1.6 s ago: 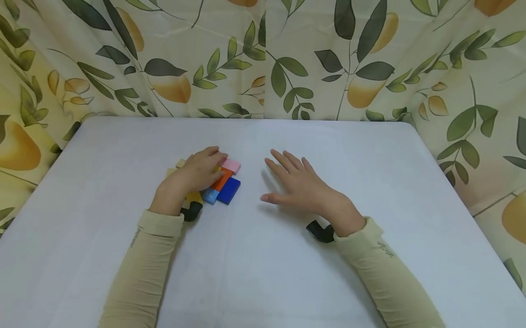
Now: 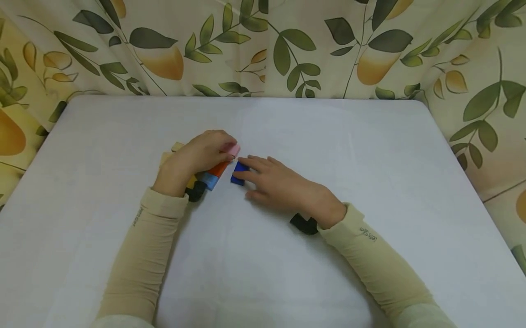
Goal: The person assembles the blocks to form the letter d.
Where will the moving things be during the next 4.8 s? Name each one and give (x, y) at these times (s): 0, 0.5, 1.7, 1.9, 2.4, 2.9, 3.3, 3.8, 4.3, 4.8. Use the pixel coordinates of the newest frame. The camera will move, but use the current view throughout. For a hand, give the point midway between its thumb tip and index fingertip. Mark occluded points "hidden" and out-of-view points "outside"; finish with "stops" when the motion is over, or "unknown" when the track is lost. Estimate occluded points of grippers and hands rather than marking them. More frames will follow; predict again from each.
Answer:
dark blue rectangular block: (240, 173) (257, 176) (284, 180) (286, 181) (288, 179) (288, 178) (288, 177) (289, 179) (290, 180) (292, 184)
light pink rectangular block: (233, 149) (235, 151) (253, 154) (263, 156) (270, 154) (275, 153) (284, 155) (287, 157) stops
left hand: (244, 151) (248, 152) (263, 154) (272, 154) (279, 151) (283, 156) (291, 156) (297, 161) stops
right hand: (250, 187) (267, 188) (289, 191) (290, 185) (297, 180) (300, 179) stops

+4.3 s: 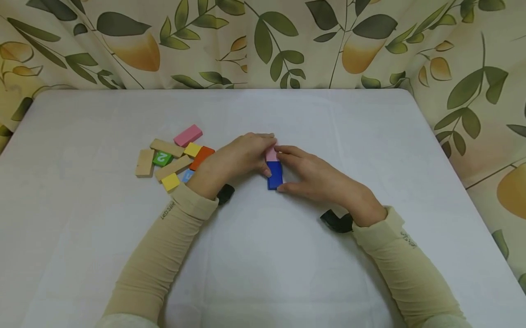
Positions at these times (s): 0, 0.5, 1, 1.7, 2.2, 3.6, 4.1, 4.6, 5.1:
dark blue rectangular block: (275, 175) (284, 187) stops
light pink rectangular block: (271, 152) (273, 151) (272, 151) (281, 161) stops
orange rectangular block: (202, 157) (202, 157) (202, 157) (202, 157) (202, 157) (206, 159) (218, 159) (234, 153) (246, 148)
left hand: (283, 158) (281, 157) (280, 158) (257, 142) (223, 135) (222, 163) (232, 160) (246, 154) (258, 150)

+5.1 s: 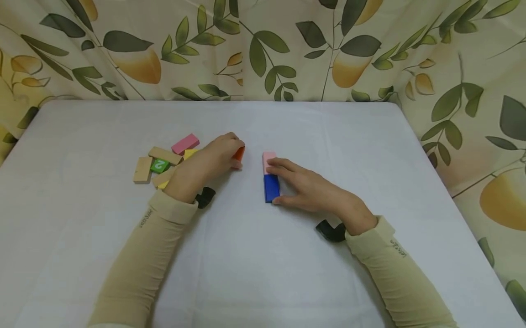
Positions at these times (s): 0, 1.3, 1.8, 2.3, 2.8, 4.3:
orange rectangular block: (238, 154) (260, 146) (265, 147) stops
left hand: (252, 157) (272, 147) (275, 148) (278, 151) (279, 155) (208, 144)

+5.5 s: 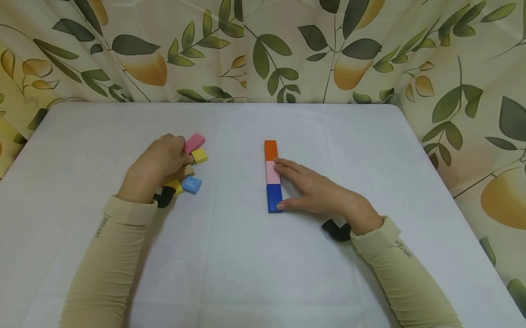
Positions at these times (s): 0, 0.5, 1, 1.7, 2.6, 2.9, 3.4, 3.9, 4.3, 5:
yellow square block: (200, 156) (210, 152) (218, 149) (231, 143) (228, 143) (227, 142) hidden hidden hidden hidden
bright pink rectangular block: (194, 143) (208, 137) stops
left hand: (198, 158) (215, 155) (226, 162) (250, 174) (259, 167) (262, 164) (267, 156) (269, 145) (274, 137) (276, 135)

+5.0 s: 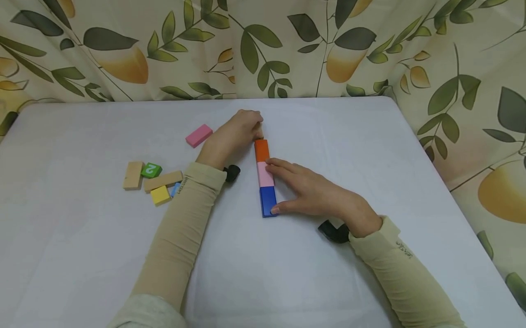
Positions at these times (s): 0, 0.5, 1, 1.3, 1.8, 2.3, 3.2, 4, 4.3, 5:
left hand: (268, 133) (274, 133) (276, 137) (276, 138) (276, 139) (277, 136) (243, 134) (233, 148) (235, 147) (243, 143)

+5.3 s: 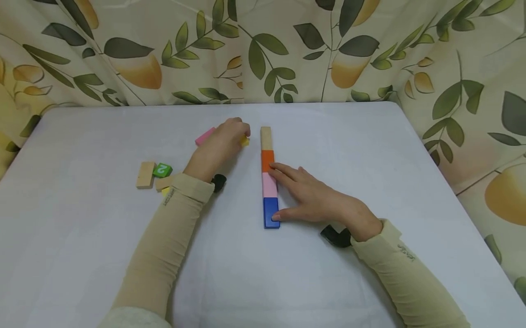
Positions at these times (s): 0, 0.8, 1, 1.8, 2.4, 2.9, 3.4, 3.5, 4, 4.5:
yellow square block: (245, 141) (251, 124) (255, 123) (265, 122) stops
bright pink rectangular block: (205, 137) (205, 137) (205, 137) (205, 137) (205, 137) (205, 137) (205, 137) (205, 137) (212, 138) (220, 147)
left hand: (253, 141) (260, 121) (263, 120) (274, 121) (276, 122) (264, 116) (230, 127) (227, 130) (219, 141) (228, 150)

